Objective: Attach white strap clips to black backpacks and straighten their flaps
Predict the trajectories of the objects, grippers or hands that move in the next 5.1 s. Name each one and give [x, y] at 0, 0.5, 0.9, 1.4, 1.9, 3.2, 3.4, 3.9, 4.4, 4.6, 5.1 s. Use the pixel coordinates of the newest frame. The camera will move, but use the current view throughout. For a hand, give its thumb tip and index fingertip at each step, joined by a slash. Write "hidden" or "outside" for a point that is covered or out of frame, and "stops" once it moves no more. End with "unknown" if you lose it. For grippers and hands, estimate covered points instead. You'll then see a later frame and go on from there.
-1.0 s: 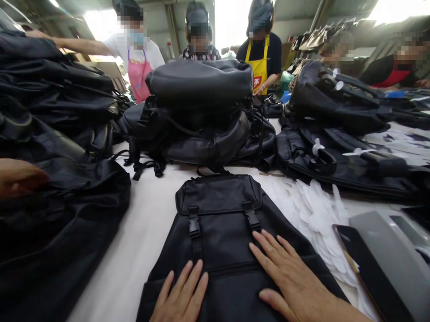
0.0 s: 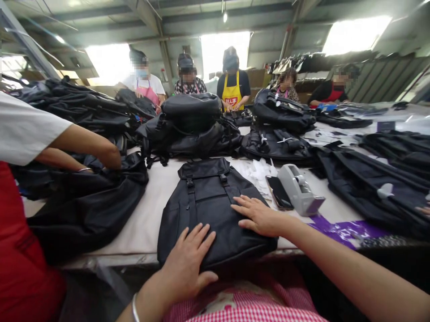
black backpack with white strap clips: [214, 215] [214, 215] [214, 215] [214, 215] [211, 190] [206, 134] [216, 153] [197, 211] [211, 225] stops
left hand: [212, 271]/[217, 234] [224, 267]/[233, 251] [227, 267]/[232, 252] [226, 263]/[231, 252] [214, 215]/[215, 213] [160, 191]/[179, 177] [124, 176]/[138, 168] unknown
right hand: [240, 226]/[231, 208] [247, 251]/[234, 227] [246, 269]/[228, 237] [235, 258]/[222, 229] [218, 214]/[220, 205] [263, 93]/[264, 88] [274, 150]/[268, 147] [244, 226]/[233, 222] [229, 258]/[225, 258] stops

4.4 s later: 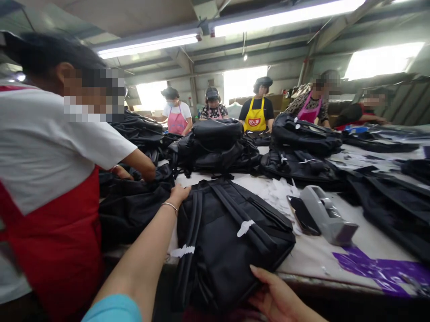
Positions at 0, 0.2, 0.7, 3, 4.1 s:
black backpack with white strap clips: [228, 240] [230, 240] [233, 236] [239, 234] [233, 235]
left hand: [192, 185]/[187, 184] [186, 217]/[183, 206] [192, 269]/[195, 246] [203, 224]/[203, 219] [199, 271]/[201, 271]

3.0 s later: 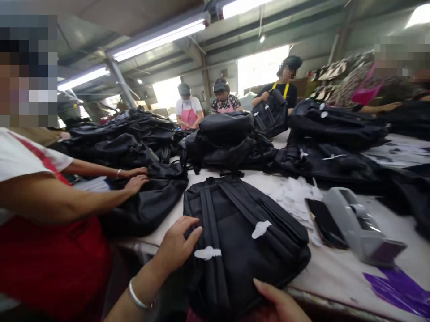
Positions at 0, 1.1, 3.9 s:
black backpack with white strap clips: [242, 241] [235, 242] [354, 125]
left hand: [200, 229]/[201, 223] [196, 277]/[199, 276] [314, 77]/[308, 78]

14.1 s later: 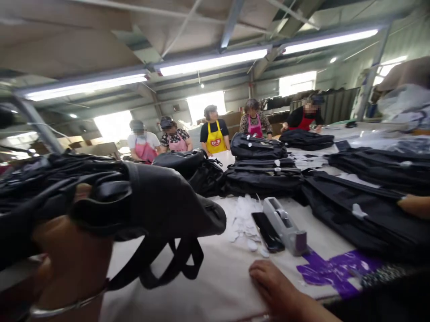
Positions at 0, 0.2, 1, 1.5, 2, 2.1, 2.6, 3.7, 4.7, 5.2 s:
black backpack with buckled flap: hidden [102, 258] [176, 288] [171, 292] [194, 304] [195, 302] [191, 289] [186, 280] [178, 272] [180, 271]
right hand: [258, 283]/[250, 283] outside/[244, 321] [215, 311]/[215, 300] [219, 289]/[215, 292] [246, 286]/[249, 272] [249, 286]/[251, 279] [196, 241]/[198, 239] [187, 222]/[188, 218] [165, 263]/[172, 272] [167, 251]/[176, 269]

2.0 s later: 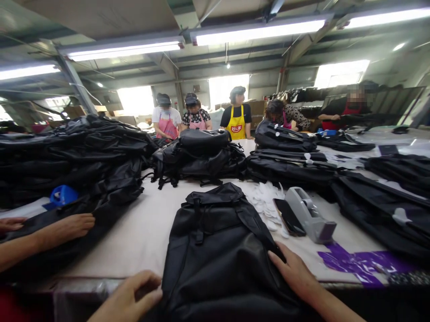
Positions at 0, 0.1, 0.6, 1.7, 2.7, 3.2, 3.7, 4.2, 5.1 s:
black backpack with buckled flap: [218, 255] [220, 254] [219, 243] [212, 236] [208, 228] [209, 227] [215, 229] [216, 231] [211, 228]
left hand: [164, 291]/[160, 290] [168, 257]/[168, 261] [199, 196]/[195, 208] [197, 201]/[199, 200] [218, 208]/[222, 200] [218, 204]/[217, 208] [217, 202]/[220, 204] stops
right hand: [271, 251]/[271, 242] [273, 251]/[272, 247] [227, 205]/[227, 205] [215, 190]/[215, 187] [202, 216]/[207, 225] [207, 205]/[212, 222] [223, 254]/[225, 256] [216, 218]/[217, 216] [204, 235]/[214, 243]

